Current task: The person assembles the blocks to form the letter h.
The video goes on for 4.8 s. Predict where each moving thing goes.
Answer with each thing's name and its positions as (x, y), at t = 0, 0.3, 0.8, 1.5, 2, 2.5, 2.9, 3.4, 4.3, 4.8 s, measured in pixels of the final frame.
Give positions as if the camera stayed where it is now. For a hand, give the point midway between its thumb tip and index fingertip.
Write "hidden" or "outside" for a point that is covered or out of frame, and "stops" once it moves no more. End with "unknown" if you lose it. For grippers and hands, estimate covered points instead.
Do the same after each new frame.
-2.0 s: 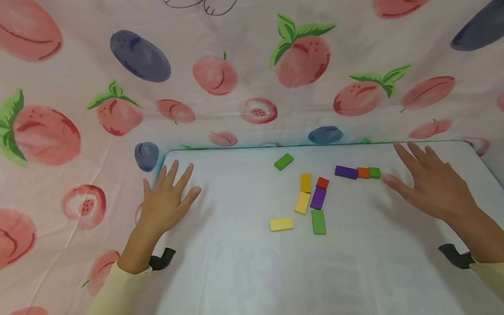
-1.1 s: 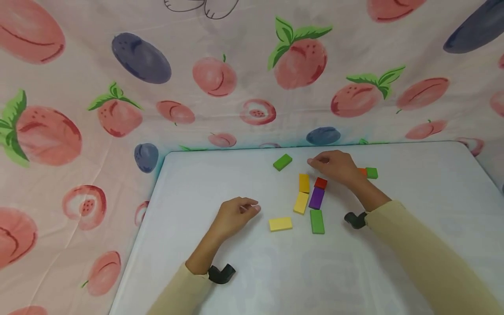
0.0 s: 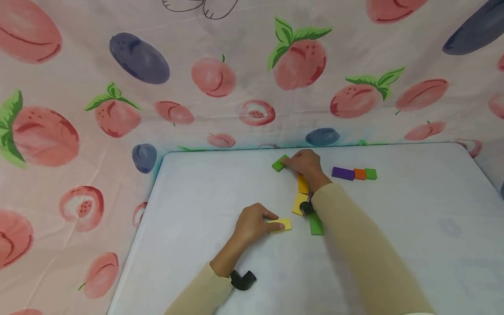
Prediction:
green rectangular block: (280, 164) (280, 163) (278, 163) (273, 178) (271, 191) (270, 195) stops
light yellow rectangular block: (280, 225) (280, 225) (273, 222) (268, 210) (268, 216) stops
left hand: (282, 223) (281, 225) (275, 222) (267, 203) (268, 210) (267, 211) (267, 210) (267, 209) (263, 200) (269, 204)
right hand: (289, 162) (288, 162) (282, 160) (276, 172) (274, 186) (273, 191) (274, 192) (274, 193) (276, 186) (294, 186)

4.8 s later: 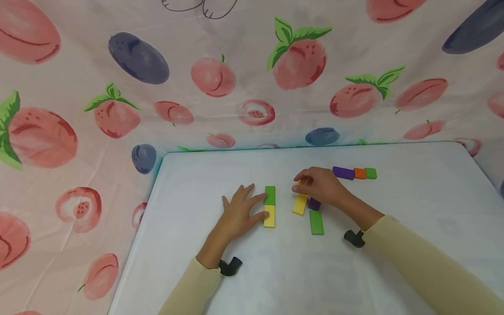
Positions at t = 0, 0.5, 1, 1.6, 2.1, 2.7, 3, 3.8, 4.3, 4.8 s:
light yellow rectangular block: (300, 204) (301, 203) (300, 203) (298, 202) (294, 202) (289, 189) (285, 183) (274, 173) (270, 174) (270, 175)
right hand: (294, 186) (303, 203) (301, 202) (298, 200) (293, 196) (288, 184) (285, 180) (277, 170) (273, 171) (273, 172)

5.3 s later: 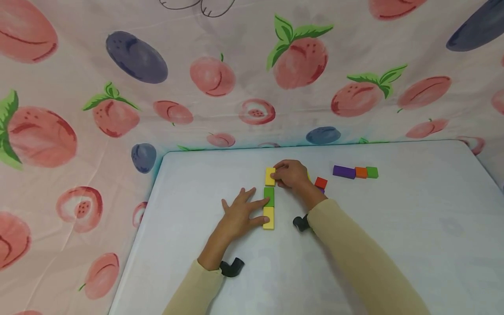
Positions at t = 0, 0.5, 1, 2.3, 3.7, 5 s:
right hand: (274, 172) (274, 173) (274, 174) (274, 176) (292, 157) (305, 174)

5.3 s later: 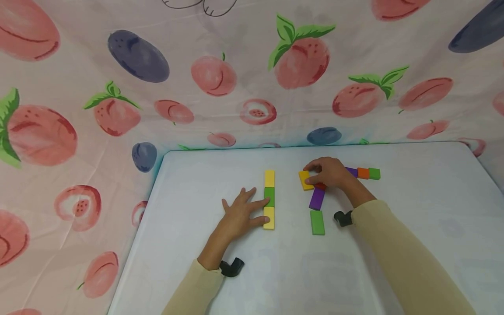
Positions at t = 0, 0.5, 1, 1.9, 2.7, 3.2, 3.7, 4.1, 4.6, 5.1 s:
golden yellow rectangular block: (306, 180) (305, 177) (304, 170) (298, 163) (284, 160) (277, 161) (272, 160) stops
right hand: (306, 176) (306, 173) (305, 164) (298, 157) (287, 157) (281, 156) (276, 156) stops

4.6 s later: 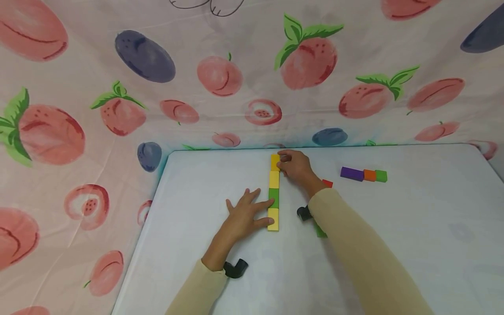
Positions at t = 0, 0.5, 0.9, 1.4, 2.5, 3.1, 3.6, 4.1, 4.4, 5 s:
right hand: (279, 159) (279, 160) (279, 161) (279, 161) (283, 157) (297, 162) (310, 188) (318, 215) (321, 221) (323, 220)

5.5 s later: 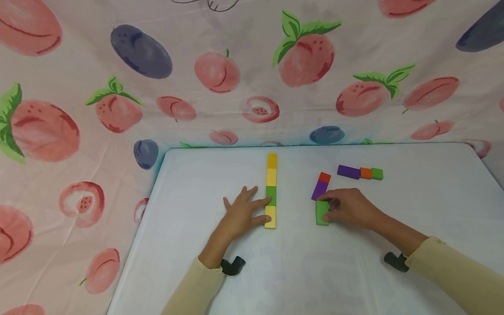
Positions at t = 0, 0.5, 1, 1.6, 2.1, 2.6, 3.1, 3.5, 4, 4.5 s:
right hand: (322, 210) (317, 213) (316, 215) (317, 215) (318, 214) (318, 214) (318, 214) (318, 209) (324, 192) (323, 191)

